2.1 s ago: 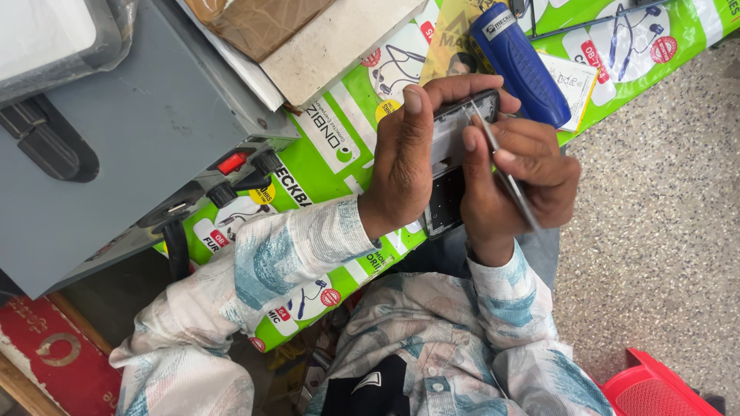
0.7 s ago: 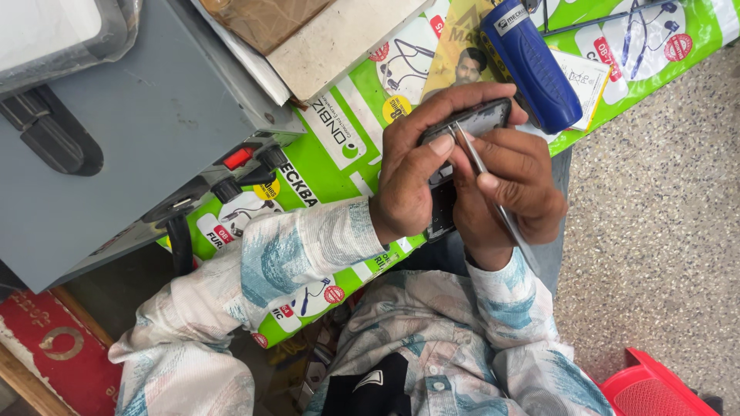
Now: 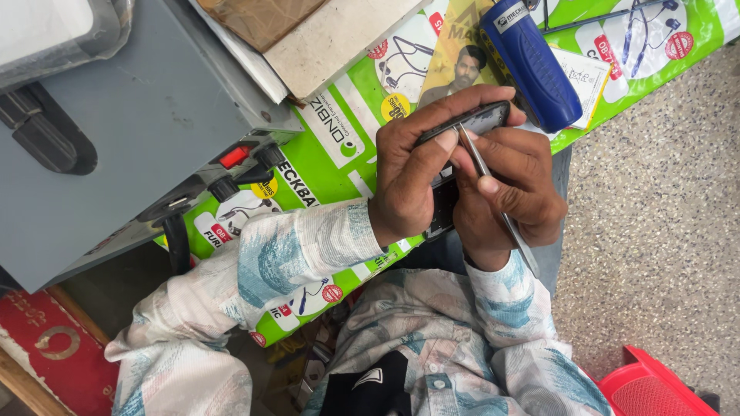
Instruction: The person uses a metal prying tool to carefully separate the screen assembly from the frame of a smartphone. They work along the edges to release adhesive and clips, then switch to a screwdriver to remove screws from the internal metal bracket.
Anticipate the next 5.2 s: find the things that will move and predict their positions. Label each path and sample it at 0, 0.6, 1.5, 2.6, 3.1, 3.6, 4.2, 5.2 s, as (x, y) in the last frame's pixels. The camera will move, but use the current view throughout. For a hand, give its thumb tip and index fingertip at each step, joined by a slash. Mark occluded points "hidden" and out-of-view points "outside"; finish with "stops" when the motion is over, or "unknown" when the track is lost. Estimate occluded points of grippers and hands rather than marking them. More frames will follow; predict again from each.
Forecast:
disassembled smartphone frame: (447, 176) (456, 175) (455, 166) (437, 165) (446, 172) (444, 164) (440, 164) (440, 159)
metal tweezers (prying tool): (497, 199) (509, 200) (504, 191) (468, 194) (491, 203) (476, 203) (476, 203) (481, 206)
left hand: (444, 141)/(495, 104) (466, 132)/(498, 111) (436, 152)/(486, 95) (424, 157)/(486, 94) (455, 136)/(489, 105) (435, 158)/(492, 99) (438, 165)/(494, 101) (468, 149)/(495, 105)
right hand: (451, 154)/(485, 181) (467, 147)/(510, 180) (472, 151)/(500, 158) (436, 156)/(452, 162) (464, 144)/(478, 157) (439, 158)/(457, 165) (431, 166)/(451, 169) (461, 154)/(477, 165)

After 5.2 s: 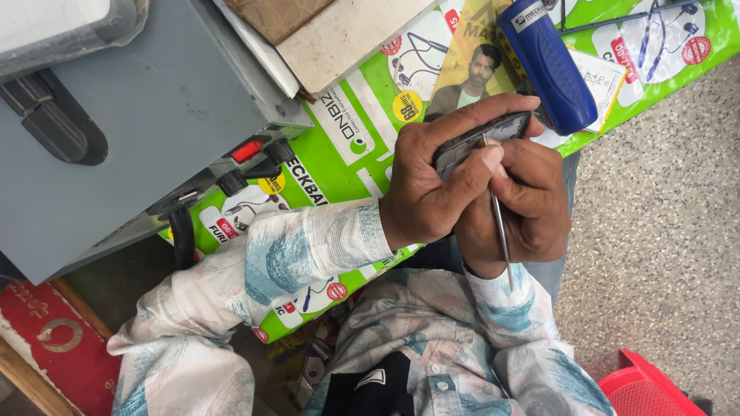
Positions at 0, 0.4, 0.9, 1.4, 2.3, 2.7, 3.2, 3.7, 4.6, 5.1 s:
disassembled smartphone frame: (460, 164) (473, 170) (472, 169) (465, 171) (462, 173) (465, 171) (467, 187) (464, 181) (468, 181) (471, 181)
metal tweezers (prying tool): (497, 213) (541, 213) (539, 198) (545, 189) (523, 189) (537, 181) outside (394, 13) stops
left hand: (490, 155)/(520, 111) (437, 113)/(508, 98) (435, 107)/(509, 94) (435, 107)/(513, 91) (420, 114)/(514, 99) (415, 99)/(508, 95) (442, 106)/(515, 121) (443, 93)/(511, 103) (439, 85)/(518, 99) (441, 92)/(526, 111)
right hand: (480, 159)/(497, 171) (514, 166)/(533, 157) (503, 154)/(526, 149) (485, 148)/(537, 160) (461, 145)/(506, 177) (491, 144)/(531, 162) outside/(465, 18) unknown

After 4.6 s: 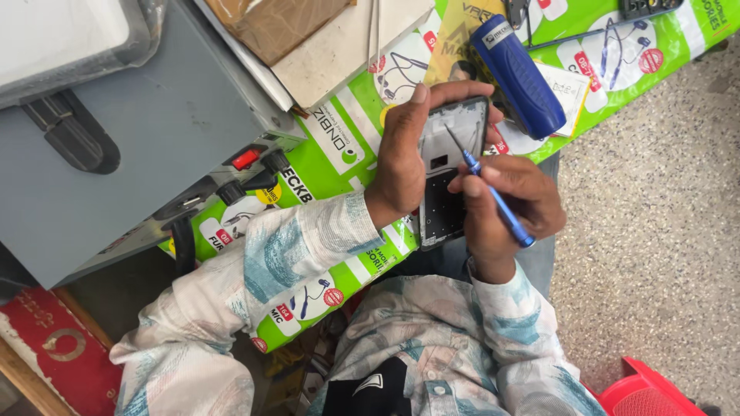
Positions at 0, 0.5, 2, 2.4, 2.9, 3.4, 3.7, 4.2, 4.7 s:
disassembled smartphone frame: (447, 171) (449, 170) (440, 167) (444, 170) (437, 166) (433, 164) (432, 162) (440, 168) (451, 168)
small blue screwdriver: (491, 191) (504, 193) (473, 204) (485, 190) (469, 186) (467, 186) (460, 194) (479, 189) (501, 191)
left hand: (414, 86)/(486, 97) (415, 90)/(493, 107) (440, 140)/(489, 108) (442, 140)/(487, 105) (404, 99)/(481, 99) (423, 136)/(479, 95) (431, 146)/(479, 97) (449, 125)/(477, 99) (474, 121)/(487, 100)
right hand: (486, 176)/(499, 168) (472, 139)/(502, 154) (450, 154)/(471, 172) (464, 155)/(492, 165) (449, 153)/(471, 160) (443, 152)/(464, 161) (437, 156)/(458, 166) (457, 148)/(478, 160) (483, 141)/(502, 155)

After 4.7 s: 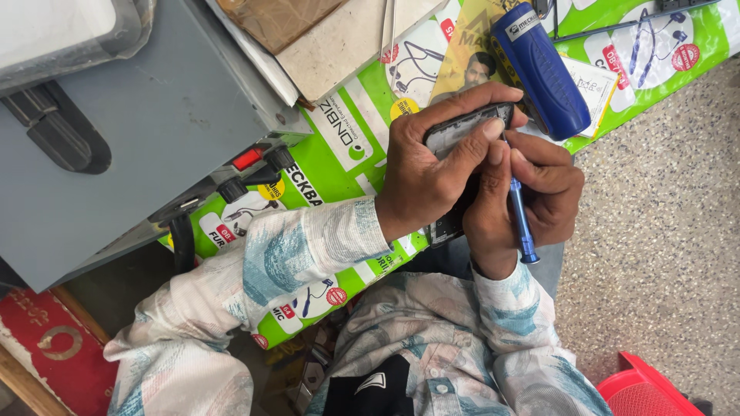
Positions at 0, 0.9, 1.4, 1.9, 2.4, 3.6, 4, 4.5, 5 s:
disassembled smartphone frame: (465, 176) (469, 173) (468, 174) (465, 172) (433, 169) (442, 206) (434, 213) (424, 221) (404, 213)
small blue screwdriver: (517, 201) (519, 199) (517, 202) (523, 209) (618, 183) (488, 217) (487, 220) (468, 234) (487, 237)
left hand: (493, 127)/(508, 104) (505, 124)/(513, 104) (505, 126)/(511, 104) (505, 134)/(511, 105) (469, 102)/(467, 79) (439, 171)/(431, 136) (438, 170)/(430, 146) (438, 167)/(439, 137) (423, 115)/(443, 96)
right hand: (500, 146)/(520, 162) (505, 148)/(524, 164) (509, 149)/(524, 167) (520, 148)/(528, 173) (615, 148)/(613, 140) (456, 186)/(471, 192) (443, 189)/(464, 198) (445, 195)/(464, 201) (463, 210)/(485, 217)

